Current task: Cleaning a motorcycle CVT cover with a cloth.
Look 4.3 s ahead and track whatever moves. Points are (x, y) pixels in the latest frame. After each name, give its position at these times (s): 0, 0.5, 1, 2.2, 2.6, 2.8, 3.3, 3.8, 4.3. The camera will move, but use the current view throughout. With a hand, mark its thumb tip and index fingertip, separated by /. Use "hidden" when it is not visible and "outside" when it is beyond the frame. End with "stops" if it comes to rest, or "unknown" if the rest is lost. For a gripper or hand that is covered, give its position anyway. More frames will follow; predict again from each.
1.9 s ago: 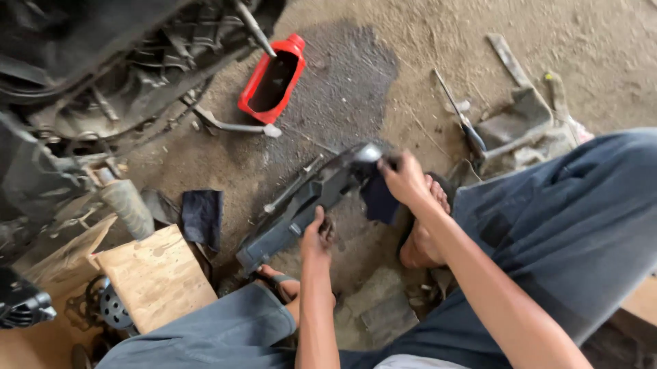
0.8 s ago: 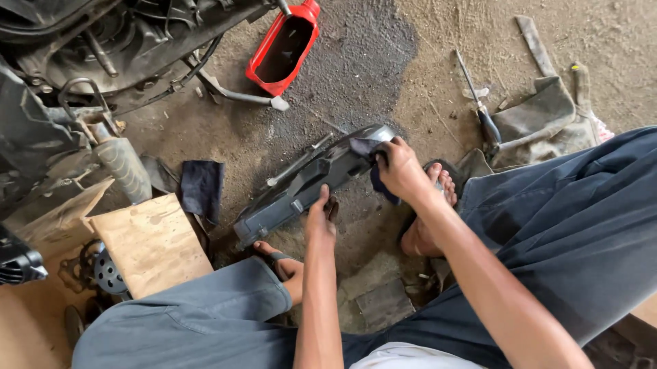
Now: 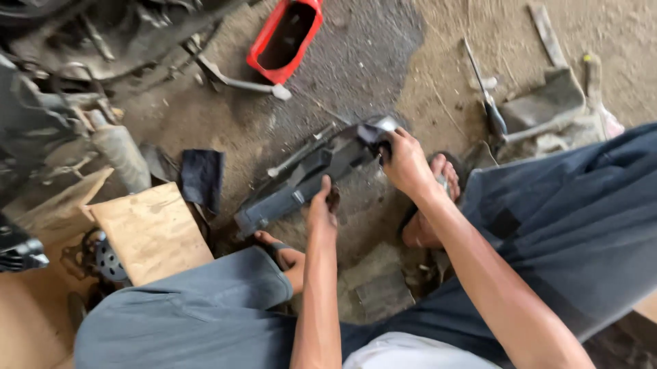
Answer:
dark navy cloth: (376, 144) (388, 166) (381, 170) (369, 162) (382, 168) (362, 153) (366, 157) (341, 154) (331, 171)
left hand: (326, 178)/(315, 191) (325, 181)/(313, 193) (324, 183)/(314, 195) (325, 182)/(313, 199) (329, 179)/(317, 192) (329, 179)/(316, 195) (290, 184)/(303, 196) (299, 197)/(294, 203) (302, 196)/(294, 209)
right hand: (380, 151)/(382, 144) (385, 158)/(381, 154) (371, 151)/(369, 149) (369, 179)/(360, 161) (400, 156)/(392, 139) (359, 176)/(349, 164) (367, 218)/(336, 186) (352, 180)/(344, 165) (330, 170)/(331, 165)

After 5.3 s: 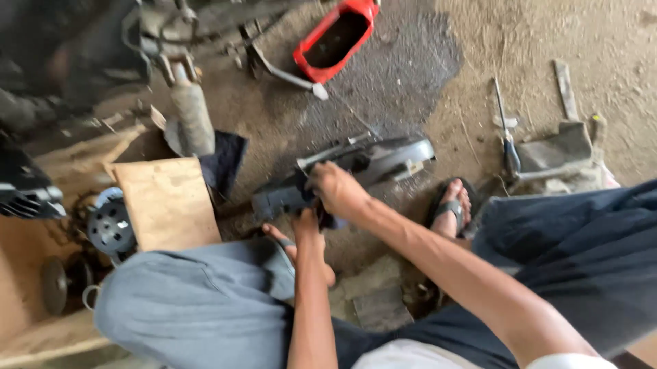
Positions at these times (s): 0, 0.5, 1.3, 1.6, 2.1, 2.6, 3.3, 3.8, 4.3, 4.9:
dark grey CVT cover: (347, 168) (337, 178) (334, 179) (326, 177) (342, 171) (338, 172) (337, 169) (341, 170) stops
dark navy cloth: (314, 195) (338, 177) (386, 152) (357, 168) (420, 150) (411, 152) (407, 150) (419, 149) (401, 189) (410, 191)
left hand: (311, 207)/(305, 203) (317, 198)/(300, 217) (309, 194)/(302, 205) (315, 196)/(308, 207) (351, 193)/(330, 186) (366, 189)/(353, 170) stops
right hand: (312, 192)/(312, 189) (347, 182)/(345, 172) (376, 178)/(369, 172) (347, 199)/(338, 195) (412, 150)/(418, 144) (413, 165)/(408, 159) (403, 162)/(402, 156) (417, 157)/(416, 150) (407, 182)/(412, 178) (412, 173)/(417, 167)

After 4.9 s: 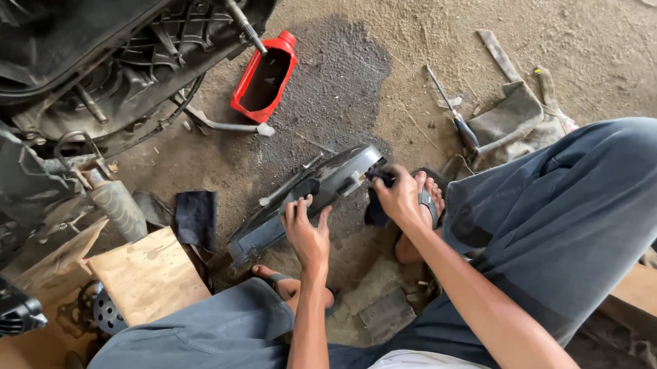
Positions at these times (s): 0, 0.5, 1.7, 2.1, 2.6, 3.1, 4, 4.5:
dark navy cloth: (379, 199) (384, 189) (375, 172) (385, 185) (376, 165) (334, 186) (352, 181) (349, 180)
right hand: (376, 181)/(380, 174) (373, 179)/(373, 173) (368, 179)/(372, 173) (367, 169)/(369, 164) (385, 171)/(376, 150) (363, 201)/(355, 180) (365, 204)/(354, 173) (364, 210)/(355, 179)

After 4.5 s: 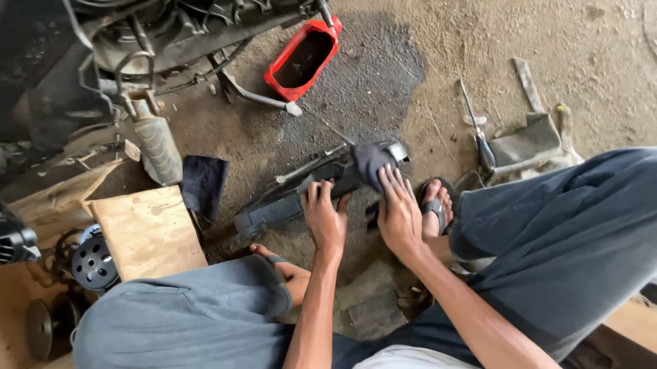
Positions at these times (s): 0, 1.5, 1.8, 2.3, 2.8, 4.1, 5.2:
dark navy cloth: (374, 168) (393, 165) (395, 169) (412, 198) (392, 172) (396, 170) (381, 156)
left hand: (351, 194)/(335, 186) (335, 197)/(304, 174) (334, 196)/(305, 175) (331, 196)/(301, 175) stops
right hand: (382, 200)/(380, 168) (391, 192)/(393, 168) (394, 187)/(392, 172) (415, 183)/(423, 183) (384, 188)/(384, 184) (391, 188)/(394, 182) (392, 177)/(390, 162)

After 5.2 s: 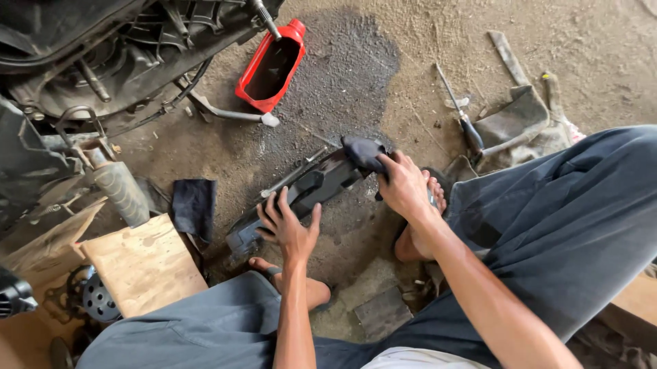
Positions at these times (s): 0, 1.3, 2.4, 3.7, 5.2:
dark navy cloth: (366, 156) (386, 151) (366, 158) (378, 174) (425, 169)
right hand: (381, 176)/(377, 161) (382, 156)/(373, 148) (376, 178)/(376, 166) (377, 173)/(373, 169) (439, 174)/(436, 165)

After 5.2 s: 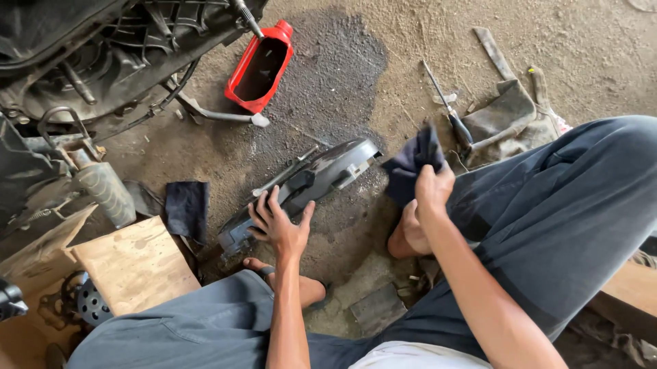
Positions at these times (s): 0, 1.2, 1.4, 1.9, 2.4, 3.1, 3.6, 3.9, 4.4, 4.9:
dark navy cloth: (413, 164) (372, 157) (365, 163) (365, 171) (361, 174) (364, 179) (338, 178) (407, 153) (356, 164) (334, 198)
left hand: (313, 205)/(277, 189) (312, 201)/(274, 188) (314, 204)/(276, 188) (313, 206)/(276, 189) (315, 207)/(277, 190) (313, 206)/(276, 191) (316, 206)/(277, 191) (312, 206)/(276, 192) (321, 214)/(279, 192) (244, 227)/(223, 226)
right hand: (427, 169)/(424, 160) (365, 186)/(365, 171) (359, 193)/(357, 183) (350, 182)/(360, 177) (352, 187)/(364, 174) (366, 192)/(369, 192) (351, 205)/(339, 172) (425, 161)/(416, 159) (346, 194)/(334, 172) (333, 227)/(311, 200)

